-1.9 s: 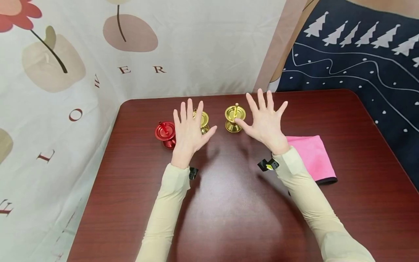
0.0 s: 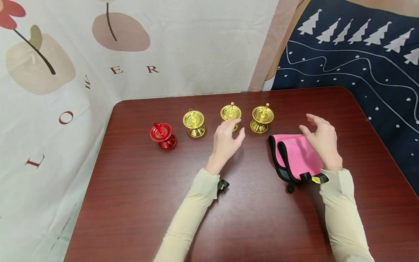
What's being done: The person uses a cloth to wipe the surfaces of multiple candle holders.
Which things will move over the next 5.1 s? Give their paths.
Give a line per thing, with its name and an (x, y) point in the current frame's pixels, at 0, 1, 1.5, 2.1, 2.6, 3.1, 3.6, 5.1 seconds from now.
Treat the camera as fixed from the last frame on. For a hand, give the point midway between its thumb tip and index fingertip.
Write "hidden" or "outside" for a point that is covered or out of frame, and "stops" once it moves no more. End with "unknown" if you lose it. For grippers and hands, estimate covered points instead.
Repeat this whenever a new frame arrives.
pink cloth with black trim: (299, 157) (299, 157) (299, 157) (297, 157) (296, 161) (295, 161) (298, 160) (308, 144)
left hand: (236, 125) (251, 129) (251, 124) (255, 122) (256, 123) (257, 123) (258, 126) (250, 132)
right hand: (299, 120) (307, 131) (304, 135) (306, 140) (307, 149) (311, 146) (315, 144) (314, 116)

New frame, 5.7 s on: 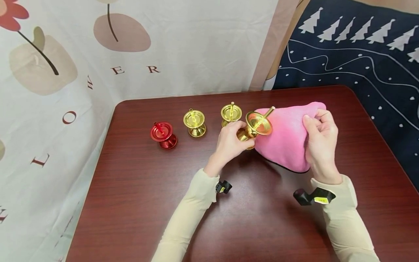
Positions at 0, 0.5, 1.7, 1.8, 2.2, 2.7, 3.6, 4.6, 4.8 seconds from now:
gold candle holder: (255, 127) (252, 125) (255, 130) (253, 130) (245, 131) (240, 123) (245, 128) (241, 126) (241, 126)
pink cloth with black trim: (289, 136) (275, 127) (269, 135) (268, 135) (266, 129) (257, 132) (261, 133) (282, 137) (277, 138)
left hand: (246, 135) (244, 132) (246, 135) (244, 135) (234, 135) (228, 128) (233, 131) (228, 130) (229, 130)
right hand: (302, 114) (278, 124) (266, 120) (268, 119) (273, 112) (261, 120) (262, 119) (277, 115) (274, 118)

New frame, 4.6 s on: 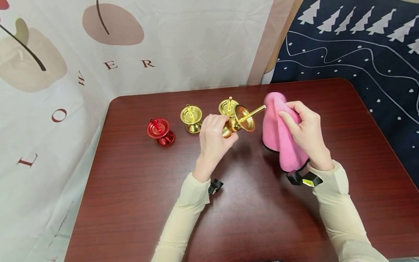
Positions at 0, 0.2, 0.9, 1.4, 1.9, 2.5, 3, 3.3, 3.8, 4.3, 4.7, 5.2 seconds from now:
gold candle holder: (240, 122) (240, 122) (245, 122) (243, 120) (244, 122) (243, 120) (245, 123) (244, 124) (242, 123) (249, 131) (242, 125) (244, 125)
pink cloth with black trim: (282, 132) (277, 134) (268, 141) (267, 143) (268, 129) (259, 139) (264, 140) (267, 151) (264, 147) (266, 139) (271, 147) (264, 150)
left hand: (226, 127) (227, 126) (232, 126) (231, 125) (232, 126) (230, 125) (231, 127) (229, 127) (229, 128) (237, 135) (231, 131) (229, 128)
right hand: (276, 110) (273, 113) (258, 118) (260, 125) (276, 109) (257, 123) (258, 126) (256, 133) (256, 132) (263, 122) (265, 132) (257, 132)

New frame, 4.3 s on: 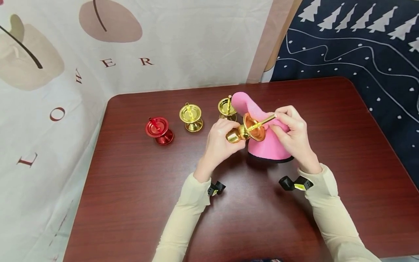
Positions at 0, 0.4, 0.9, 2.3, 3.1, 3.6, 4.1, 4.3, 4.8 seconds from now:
gold candle holder: (248, 130) (241, 124) (243, 124) (242, 121) (249, 121) (253, 122) (254, 117) (253, 115) (242, 108)
pink cloth with black trim: (266, 138) (271, 146) (264, 150) (262, 149) (253, 149) (255, 149) (255, 146) stops
left hand: (237, 134) (230, 130) (229, 128) (228, 127) (238, 132) (241, 135) (237, 129) (236, 126) (227, 122)
right hand: (263, 121) (265, 131) (257, 131) (259, 128) (253, 123) (255, 124) (256, 119) (256, 119) (255, 124)

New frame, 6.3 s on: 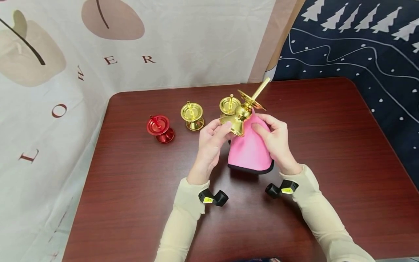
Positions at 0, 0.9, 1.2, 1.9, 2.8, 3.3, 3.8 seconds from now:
right hand: (246, 120) (251, 121) (246, 125) (245, 121) (249, 125) stops

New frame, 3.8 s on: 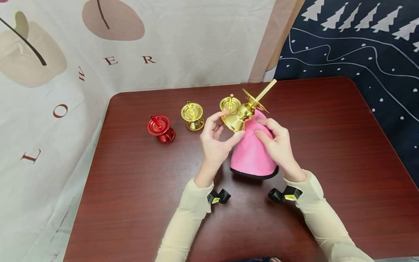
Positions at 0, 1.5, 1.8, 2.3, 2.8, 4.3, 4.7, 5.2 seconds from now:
gold candle holder: (247, 111) (236, 124) (236, 125) (239, 121) (248, 120) (263, 114) stops
pink cloth with black trim: (253, 148) (252, 153) (255, 152) (269, 146) (284, 145) (295, 146) stops
left hand: (229, 123) (230, 132) (231, 132) (235, 127) (242, 124) (257, 119) stops
right hand: (250, 127) (247, 133) (250, 132) (274, 125) (296, 122) (307, 123) stops

